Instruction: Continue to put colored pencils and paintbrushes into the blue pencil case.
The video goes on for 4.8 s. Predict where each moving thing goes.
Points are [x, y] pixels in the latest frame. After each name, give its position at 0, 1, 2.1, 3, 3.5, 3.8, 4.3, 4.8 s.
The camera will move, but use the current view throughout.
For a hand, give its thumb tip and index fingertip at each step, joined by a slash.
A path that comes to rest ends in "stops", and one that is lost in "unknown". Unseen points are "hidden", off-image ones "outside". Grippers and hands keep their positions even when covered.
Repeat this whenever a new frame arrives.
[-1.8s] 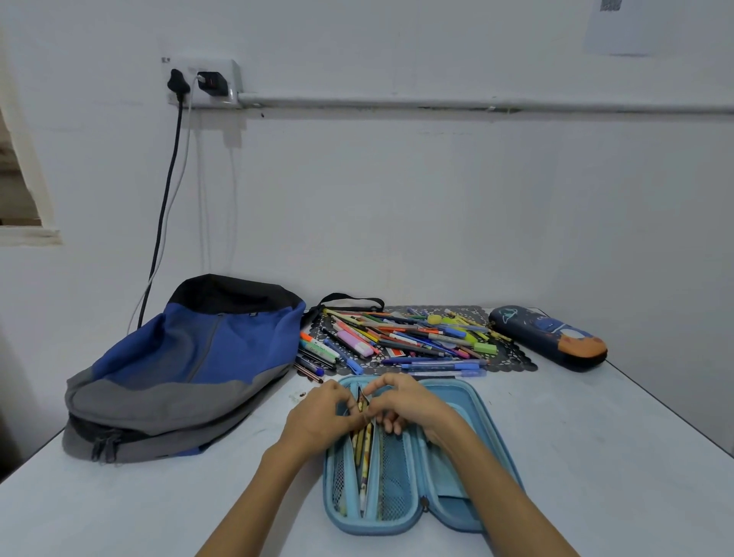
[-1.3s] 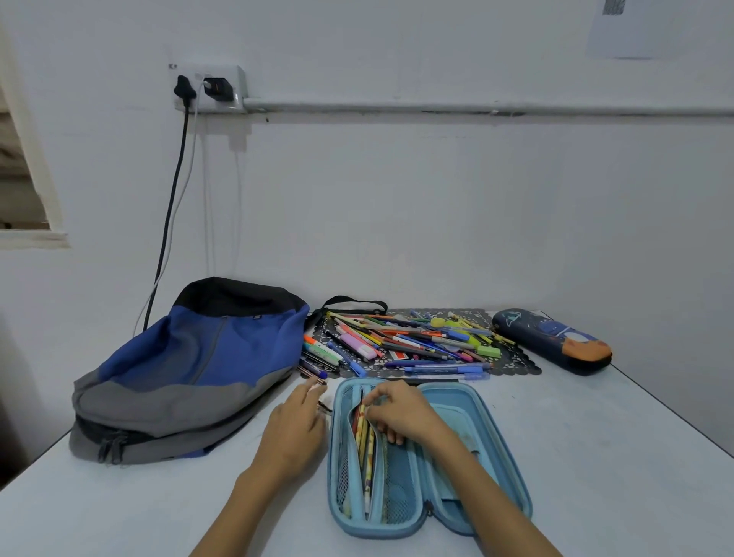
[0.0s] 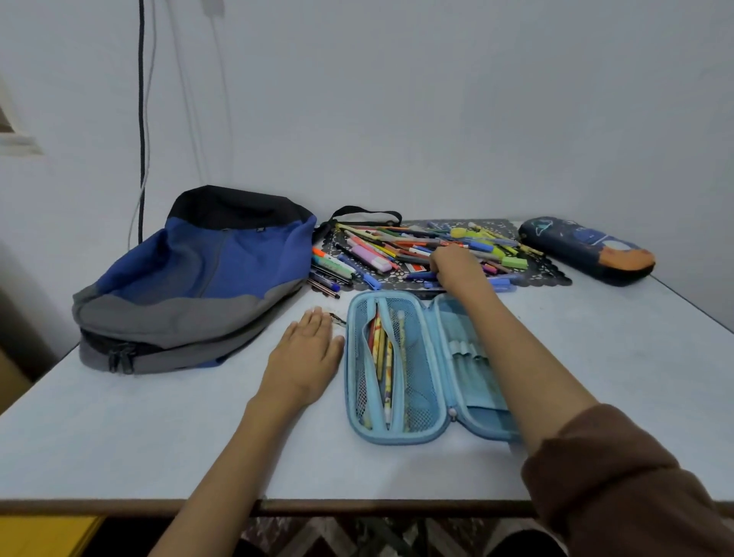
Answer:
bunch of green, blue and black pencils: [429, 255] [431, 230] [428, 238] [430, 237] [433, 252] [425, 234] [377, 253] [367, 259]
right hand: [451, 269]/[439, 266] [439, 240]/[441, 231] [435, 250]/[440, 251] [439, 244]/[446, 230] [440, 263]/[446, 261] [426, 239]/[435, 232] [370, 275]/[372, 273] [364, 271]/[370, 270]

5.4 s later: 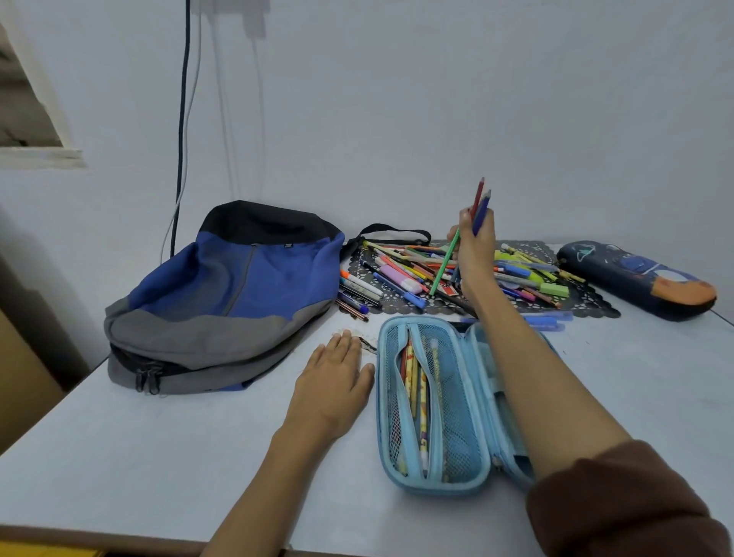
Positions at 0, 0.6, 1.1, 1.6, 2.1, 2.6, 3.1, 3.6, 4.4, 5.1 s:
bunch of green, blue and black pencils: [470, 232] [406, 269] [403, 279] [467, 212] [436, 229] [416, 288] [430, 278] [435, 306] [410, 362] [411, 376]
left hand: [368, 358]/[357, 326] [367, 357]/[357, 325] [367, 358]/[357, 326] [368, 355]/[356, 324] [388, 300]/[420, 289] [404, 328]/[410, 310] [384, 313]/[420, 301] [407, 369]/[390, 356] [391, 354]/[380, 363] [390, 357]/[381, 367]
right hand: [465, 212]/[462, 215] [404, 272]/[412, 273] [407, 287]/[419, 289] [458, 187]/[455, 187] [414, 183]/[420, 198] [379, 263]/[391, 289] [388, 266]/[399, 295] [405, 304]/[414, 309] [390, 349]/[404, 355] [401, 314]/[407, 315]

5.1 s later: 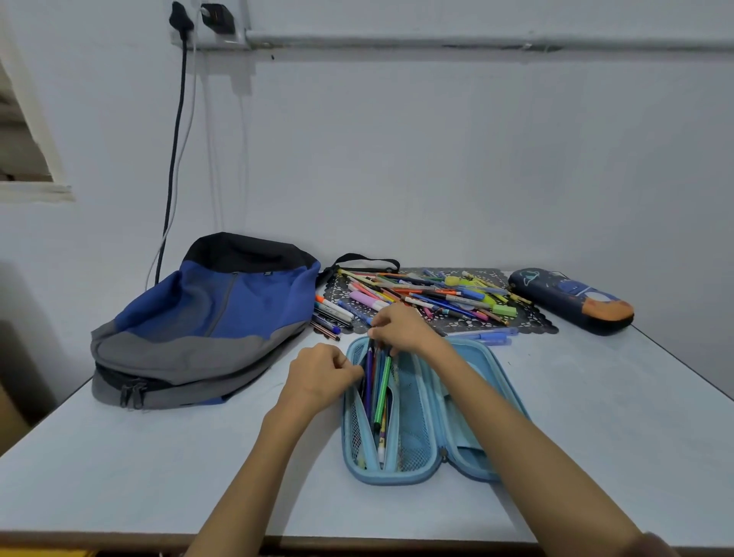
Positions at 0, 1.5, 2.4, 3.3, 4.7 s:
bunch of yellow and red patterned pencils: [382, 442] [382, 442] [382, 442] [376, 389] [377, 405]
bunch of green, blue and black pencils: [377, 388] [377, 393] [377, 399] [378, 410] [381, 411]
left hand: [357, 369]/[348, 377] [360, 367]/[348, 378] [382, 390]/[380, 365] [395, 397]/[382, 370] [390, 398]/[386, 375]
right hand: [367, 332]/[374, 333] [389, 363]/[378, 343] [390, 373]/[386, 362] [385, 368]/[386, 355] [380, 368]/[385, 356]

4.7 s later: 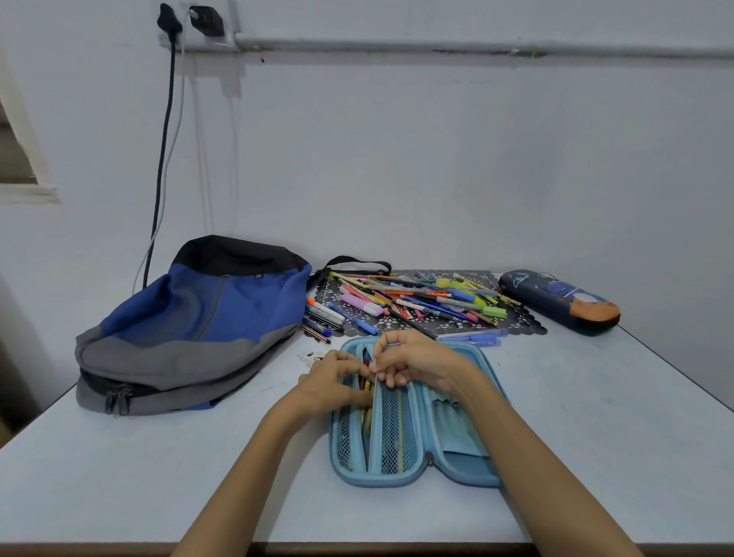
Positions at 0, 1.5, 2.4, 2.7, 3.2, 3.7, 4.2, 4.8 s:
bunch of yellow, pink and black pencils: hidden hidden [363, 295] [360, 292] [359, 293] [384, 277] [394, 283] [393, 293]
left hand: [381, 400]/[376, 378] [328, 383]/[321, 355] [326, 382]/[321, 353] stops
right hand: [370, 371]/[375, 358] [383, 312]/[389, 309] [381, 296]/[382, 302] [378, 299]/[373, 298] [370, 305]/[370, 302] [382, 284]/[386, 294] [392, 289]/[399, 294] [389, 307]/[399, 304]

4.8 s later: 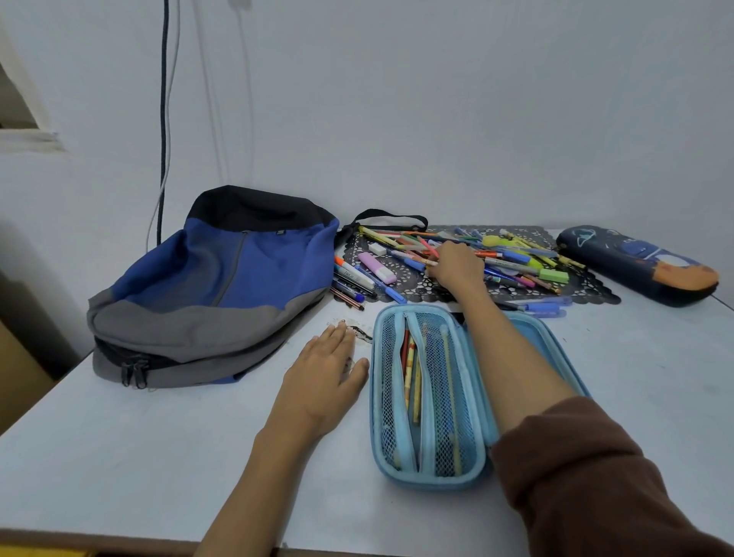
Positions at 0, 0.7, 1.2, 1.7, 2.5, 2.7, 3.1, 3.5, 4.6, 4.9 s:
bunch of yellow, pink and black pencils: [434, 253] [431, 247] [421, 256] [425, 251] [434, 234] [432, 240] [428, 250] [425, 254] stops
right hand: [428, 269]/[440, 265] [429, 255]/[439, 255] [424, 271]/[420, 271] [417, 268]/[434, 265] [432, 240]/[434, 239] [426, 251]/[432, 248] [423, 262]/[438, 263] [426, 264]/[436, 263] [436, 267]/[446, 265] [417, 272]/[432, 259]

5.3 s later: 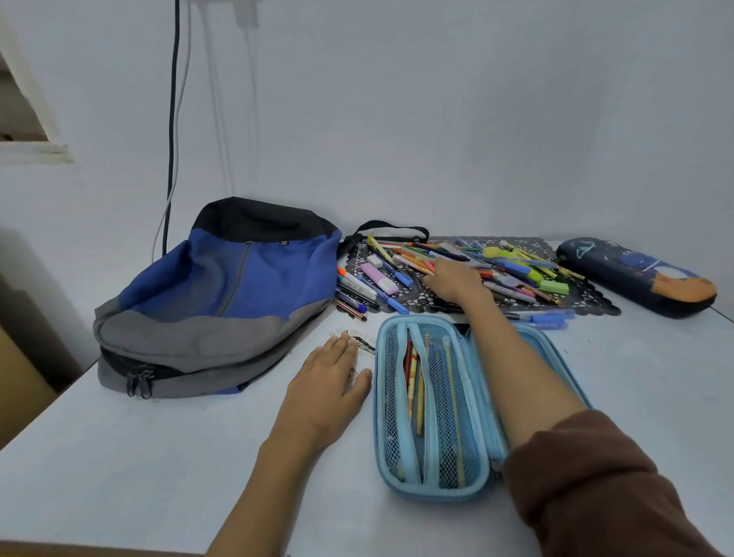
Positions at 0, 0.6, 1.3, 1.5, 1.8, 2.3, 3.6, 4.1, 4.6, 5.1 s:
bunch of yellow, pink and black pencils: [427, 266] [441, 258] [431, 265] [429, 267] [427, 263] [427, 260] [402, 276] [416, 287] [411, 271] [414, 278]
right hand: [427, 276]/[436, 279] [439, 269]/[451, 277] [436, 279]/[437, 271] [431, 280]/[436, 278] [415, 278]/[439, 275] [424, 268]/[431, 273] [353, 276]/[378, 304] [372, 227]/[372, 260] [376, 235]/[392, 256] [376, 251]/[398, 270]

